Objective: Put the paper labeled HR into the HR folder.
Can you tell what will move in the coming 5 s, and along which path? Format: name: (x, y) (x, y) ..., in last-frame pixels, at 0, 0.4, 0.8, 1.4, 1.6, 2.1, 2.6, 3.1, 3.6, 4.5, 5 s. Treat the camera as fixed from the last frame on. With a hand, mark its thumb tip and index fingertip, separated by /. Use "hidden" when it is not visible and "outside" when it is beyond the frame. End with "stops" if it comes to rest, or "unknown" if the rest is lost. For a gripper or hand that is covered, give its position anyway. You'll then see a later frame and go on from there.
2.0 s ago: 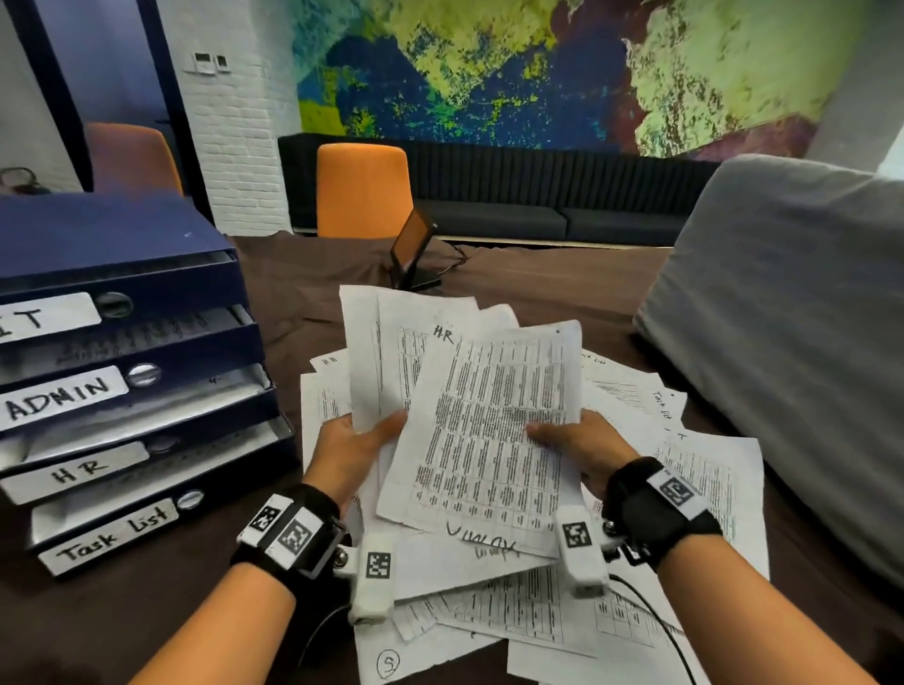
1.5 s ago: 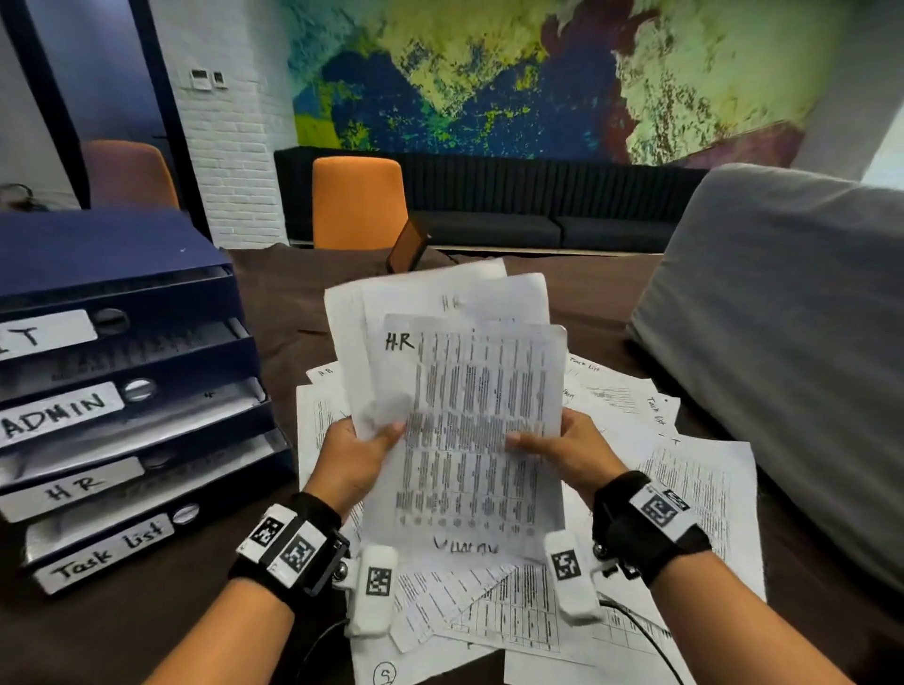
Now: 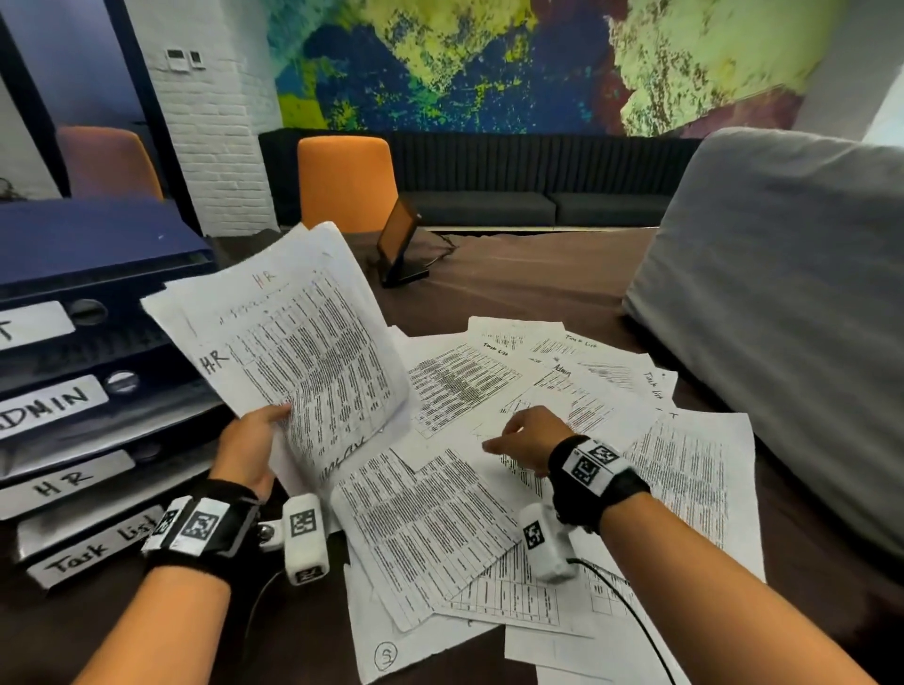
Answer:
stack of papers labeled HR in black: (297, 360) (236, 357) (307, 409) (342, 444) (356, 447) (386, 446) (392, 434) (417, 374) (406, 359) (255, 426) (155, 453)
left hand: (289, 413)/(292, 403) (258, 425)/(268, 408) (268, 446)/(263, 434) (306, 452)/(297, 444) (320, 449)/(306, 437) (316, 451)/(314, 432) (336, 411)/(335, 403) (361, 403)/(359, 388) (327, 424)/(339, 407) (111, 474)/(156, 460) outside/(22, 484)
right hand: (483, 442)/(503, 448) (440, 442)/(475, 442) (441, 439)/(468, 442) (415, 425)/(437, 441) (414, 431)/(426, 431) (467, 442)/(460, 433) (452, 415)/(445, 395) (473, 434)/(460, 416) (466, 420)/(454, 417) (367, 390)/(353, 389) (263, 381)/(248, 390)

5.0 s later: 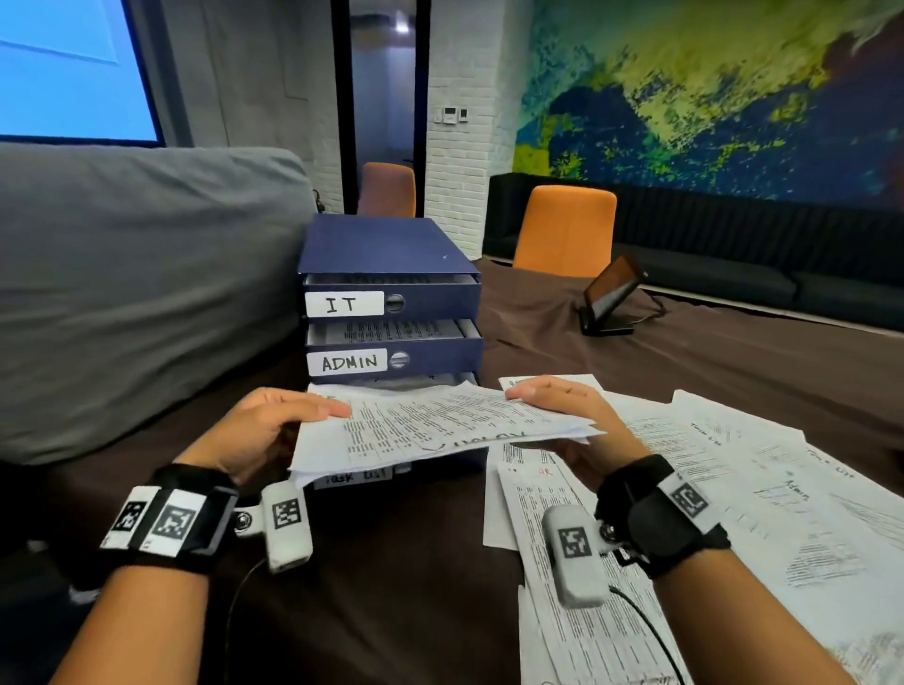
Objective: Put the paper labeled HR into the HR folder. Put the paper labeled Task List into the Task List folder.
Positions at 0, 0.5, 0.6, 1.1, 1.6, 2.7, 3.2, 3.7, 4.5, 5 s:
stack of papers labeled HR in black: (431, 424) (414, 453) (420, 438) (398, 417) (404, 408) (400, 391) (395, 391) (399, 393) (390, 390) (390, 390)
paper labeled Task List: (664, 445) (664, 445) (664, 445) (664, 445) (664, 445) (664, 445) (664, 445) (664, 445) (664, 445) (691, 477)
left hand: (337, 417)/(352, 413) (341, 412)/(353, 390) (341, 414)/(351, 385) (326, 423)/(349, 423) (354, 387)/(342, 384) (373, 408)/(373, 397) (387, 404)/(373, 389) (387, 414)/(379, 408) (589, 536)/(570, 493) (580, 520)/(559, 488)
right hand: (518, 395)/(504, 399) (491, 434)/(486, 431) (490, 407)/(483, 406) (470, 429)/(458, 423) (467, 399)/(468, 396) (415, 423)/(430, 393) (399, 425)/(416, 393) (402, 423)/(414, 393) (614, 526)/(623, 492) (642, 559)/(658, 558)

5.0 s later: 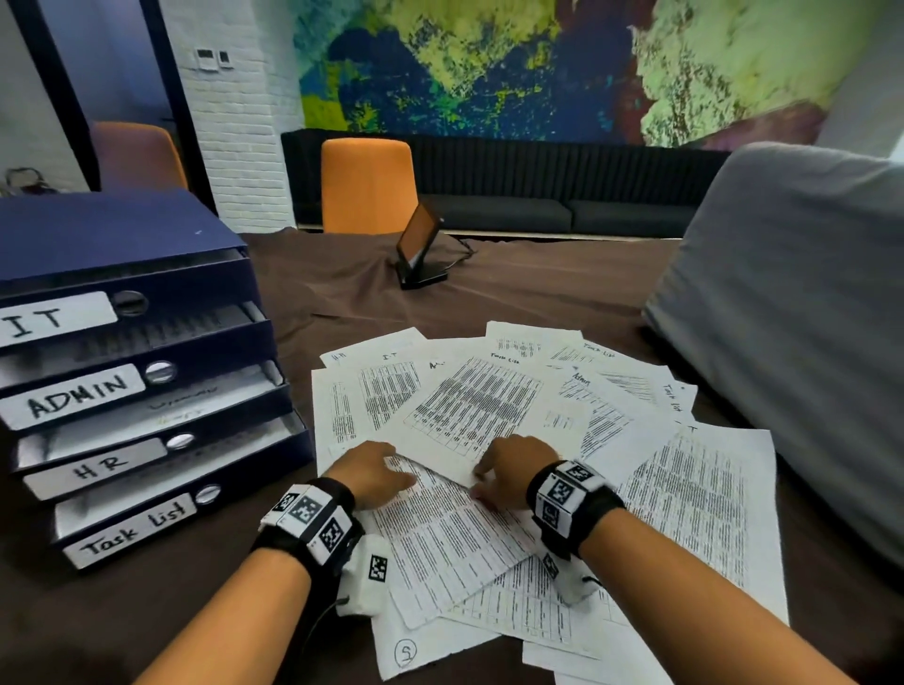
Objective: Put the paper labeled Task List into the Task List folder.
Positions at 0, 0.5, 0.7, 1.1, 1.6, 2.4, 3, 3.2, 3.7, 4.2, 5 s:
paper labeled Task List: (473, 407) (458, 418) (452, 460) (413, 443) (421, 450) (479, 473) (467, 455) (457, 466) (421, 475) (415, 428) (351, 470)
left hand: (416, 472)/(395, 448) (366, 407)/(379, 445) (393, 441)/(395, 464) (385, 482)/(380, 472) (401, 468)/(400, 459) (380, 496)/(342, 455) (402, 452)/(389, 451) (390, 470)/(390, 468) (361, 468)/(366, 461) (362, 429)/(362, 416) (221, 485)/(249, 499)
right hand: (473, 484)/(488, 478) (479, 478)/(476, 488) (491, 528)/(480, 533) (481, 457)/(500, 440) (476, 450)/(499, 456) (553, 489)/(533, 477) (536, 473)/(528, 458) (522, 473)/(528, 478) (496, 496)/(503, 482) (501, 462)/(502, 448) (451, 458)/(440, 439)

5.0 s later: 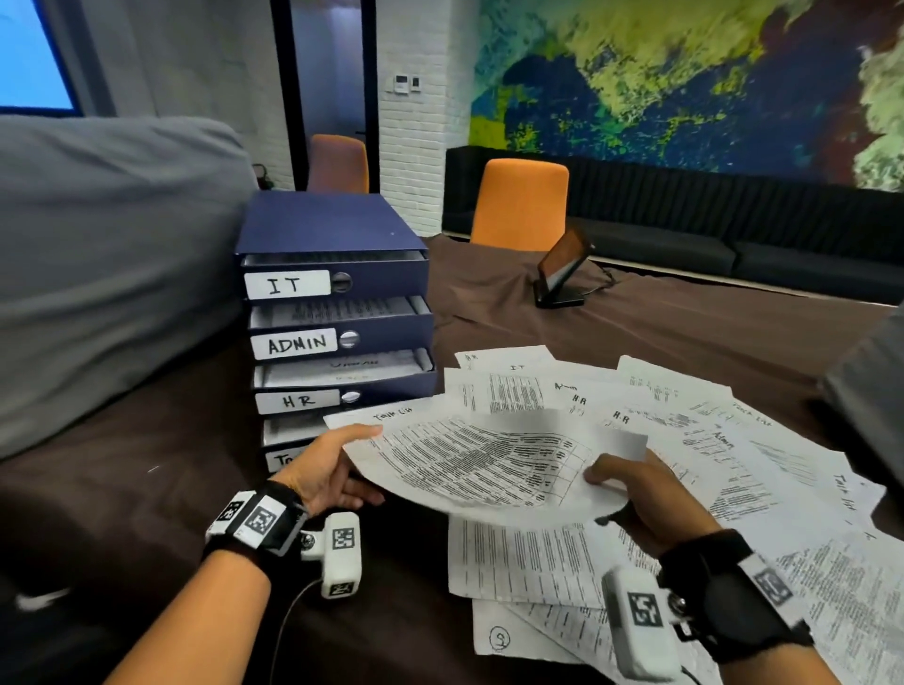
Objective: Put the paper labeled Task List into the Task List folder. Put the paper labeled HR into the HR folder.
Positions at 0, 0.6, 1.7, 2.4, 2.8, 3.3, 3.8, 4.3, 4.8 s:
paper labeled Task List: (480, 459) (422, 454) (368, 447) (348, 422) stops
stack of HR papers with red and blue labels: (530, 554) (530, 554) (530, 554) (530, 554) (530, 554) (530, 554) (641, 491) (635, 535) (622, 535)
left hand: (376, 440)/(392, 458) (309, 477)/(297, 500) (287, 412)/(329, 475) (385, 457)/(395, 472) (495, 460)/(493, 476) (512, 466)/(501, 480) (510, 444)/(507, 449) (564, 462)/(540, 457) (562, 473)/(550, 484)
right hand: (578, 475)/(568, 455) (524, 462)/(502, 450) (432, 436)/(433, 437) (433, 439)/(437, 452) (578, 487)/(615, 491) (564, 495)/(637, 474) (708, 489)/(716, 497) (685, 543)/(694, 546) (664, 530)/(654, 518)

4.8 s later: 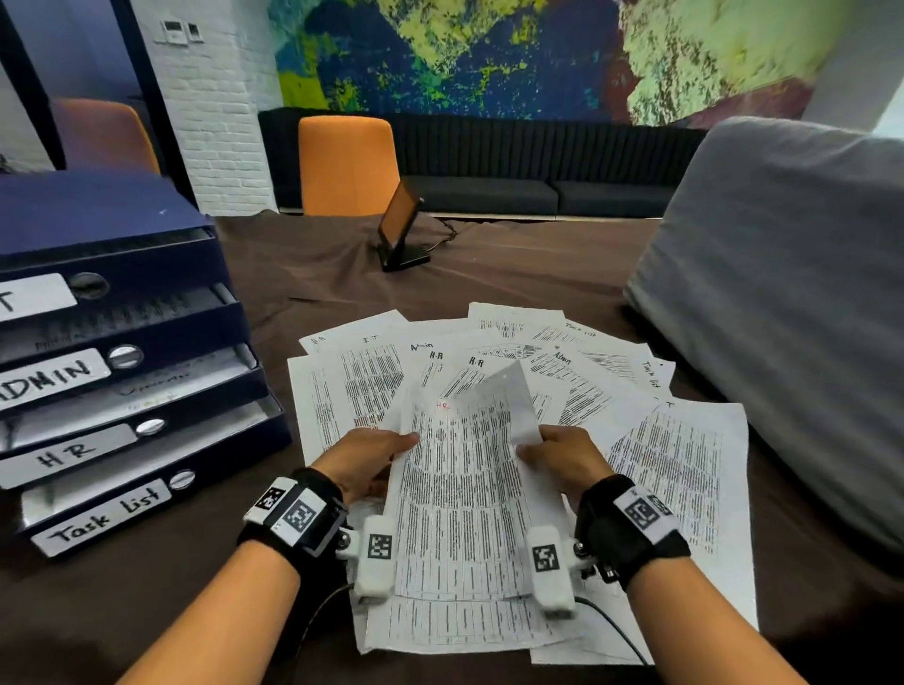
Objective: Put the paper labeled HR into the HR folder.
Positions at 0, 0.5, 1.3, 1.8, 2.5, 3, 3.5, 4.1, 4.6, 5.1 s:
stack of HR papers with red and blue labels: (459, 487) (497, 478) (505, 438) (507, 440) (500, 435) (494, 457) (487, 489) (488, 492) (477, 519) (457, 324)
left hand: (421, 435)/(415, 448) (416, 423)/(404, 411) (419, 413)/(395, 405) unknown
right hand: (522, 456)/(513, 448) (556, 456)/(566, 456) (569, 427)/(578, 425) (576, 438)/(575, 424) (562, 432)/(564, 422) (567, 442)/(569, 436) (549, 459)/(550, 465) (549, 468)/(550, 456) (522, 478)/(522, 468) (529, 373)/(531, 361)

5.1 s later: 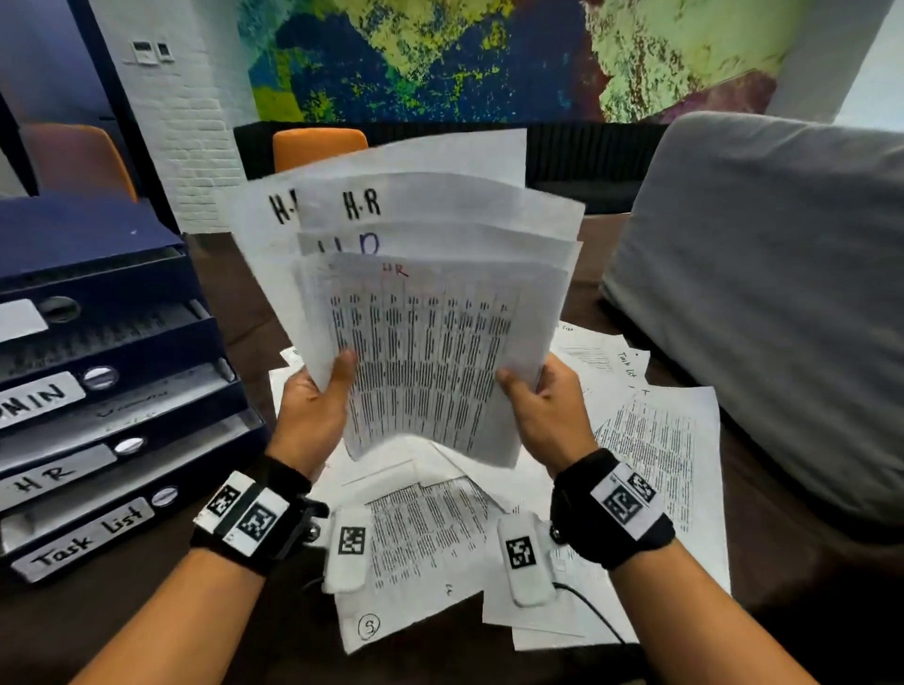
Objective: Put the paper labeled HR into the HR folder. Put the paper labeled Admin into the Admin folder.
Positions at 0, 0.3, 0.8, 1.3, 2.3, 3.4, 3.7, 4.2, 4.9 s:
stack of HR papers with red and blue labels: (421, 325) (433, 371) (440, 364) (330, 335) (273, 444) (93, 431) (84, 425) (87, 420) (100, 420)
left hand: (358, 354)/(363, 343) (397, 392)/(388, 373) (387, 392)/(386, 404) (299, 371)/(295, 370) (159, 455)/(178, 446) outside (6, 455)/(29, 451) (111, 443)/(118, 425) (174, 443)/(174, 437)
right hand: (498, 369)/(500, 357) (501, 393)/(494, 369) (498, 406)/(477, 391) (452, 391)/(444, 396) (396, 369)/(385, 369) (179, 402)/(199, 383) (170, 417)/(180, 412) (139, 451)/(148, 416) (178, 450)/(185, 404)

